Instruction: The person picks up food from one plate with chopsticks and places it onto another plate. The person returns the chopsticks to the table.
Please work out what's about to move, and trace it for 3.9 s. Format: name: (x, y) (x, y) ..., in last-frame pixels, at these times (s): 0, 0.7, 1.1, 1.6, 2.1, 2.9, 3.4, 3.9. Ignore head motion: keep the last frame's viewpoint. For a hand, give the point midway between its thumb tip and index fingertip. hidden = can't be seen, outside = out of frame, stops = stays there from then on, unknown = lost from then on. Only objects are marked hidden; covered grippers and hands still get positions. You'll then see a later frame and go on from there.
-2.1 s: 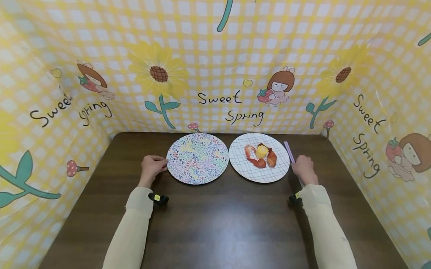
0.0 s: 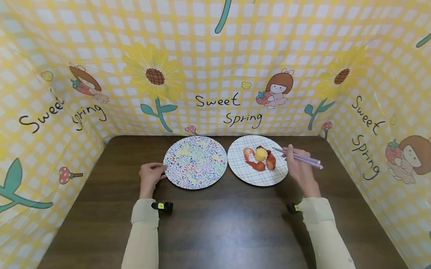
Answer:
pair of purple chopsticks: (298, 157) (280, 160) (273, 155) (268, 154) (264, 155) (263, 156) (261, 162) (257, 167)
right hand: (277, 148) (258, 155) (253, 149) (249, 152) (247, 154) (249, 155) (243, 156) (238, 157)

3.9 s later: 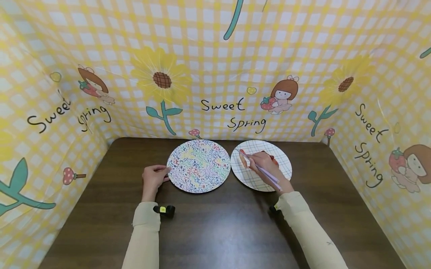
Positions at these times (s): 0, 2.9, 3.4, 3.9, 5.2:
pair of purple chopsticks: (261, 171) hidden (234, 173) (240, 171) (287, 169)
orange and white shrimp: (243, 158) hidden (216, 163) stops

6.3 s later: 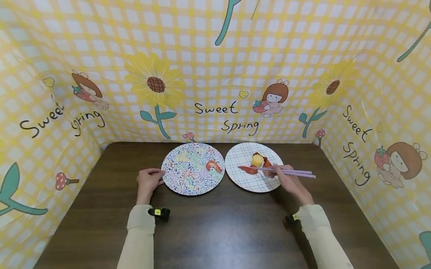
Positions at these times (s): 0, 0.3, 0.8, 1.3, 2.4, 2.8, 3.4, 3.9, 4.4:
pair of purple chopsticks: (286, 171) (280, 171) (277, 175) (278, 173) (266, 173) (262, 173) (260, 178) (259, 179) (255, 180)
pointed brown chicken wing: (249, 170) (247, 171) (247, 168) (252, 163) (250, 163) (249, 164) (246, 163) (243, 163) (237, 163)
right hand: (262, 169) (259, 170) (256, 172) (258, 170) (251, 171) (248, 172) (244, 169) (241, 169) (236, 169)

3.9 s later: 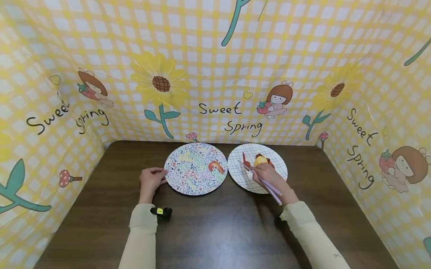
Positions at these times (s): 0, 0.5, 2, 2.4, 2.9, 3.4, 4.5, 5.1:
pair of purple chopsticks: (262, 180) (258, 181) (231, 186) (230, 185) (229, 184) (228, 182) (239, 182) (259, 181)
pointed brown chicken wing: (246, 164) (240, 163) (210, 172) (208, 175) (208, 176) (208, 178) (212, 180) (212, 180)
right hand: (244, 170) (239, 170) (214, 180) (213, 182) (212, 181) (213, 181) (221, 179) (239, 177)

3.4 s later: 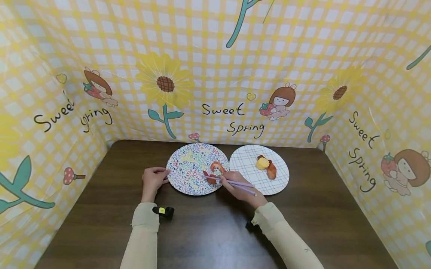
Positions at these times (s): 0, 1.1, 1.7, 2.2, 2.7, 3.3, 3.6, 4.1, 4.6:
pair of purple chopsticks: (230, 182) (242, 182) (261, 182) (279, 184) (281, 178) (281, 179) (283, 180) (279, 180) (278, 181)
right hand: (215, 181) (223, 179) (241, 177) (258, 174) (264, 168) (265, 174) (264, 173) (260, 172) (260, 174)

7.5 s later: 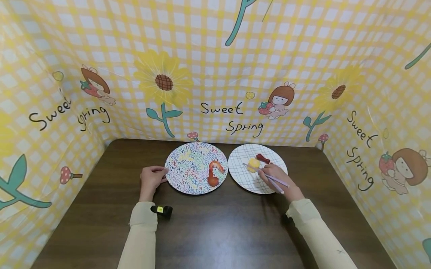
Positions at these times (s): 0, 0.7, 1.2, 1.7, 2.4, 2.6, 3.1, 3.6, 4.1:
pair of purple chopsticks: (267, 176) (266, 179) (263, 180) (255, 181) (239, 185) (234, 185) (223, 185) (219, 181) (213, 177)
yellow-topped round dumpling: (253, 165) (252, 165) (247, 163) (237, 162) (219, 166) (213, 168) (203, 170) (201, 168) (199, 165)
right hand: (253, 175) (252, 174) (248, 173) (238, 172) (221, 176) (215, 176) (205, 178) (202, 175) (199, 174)

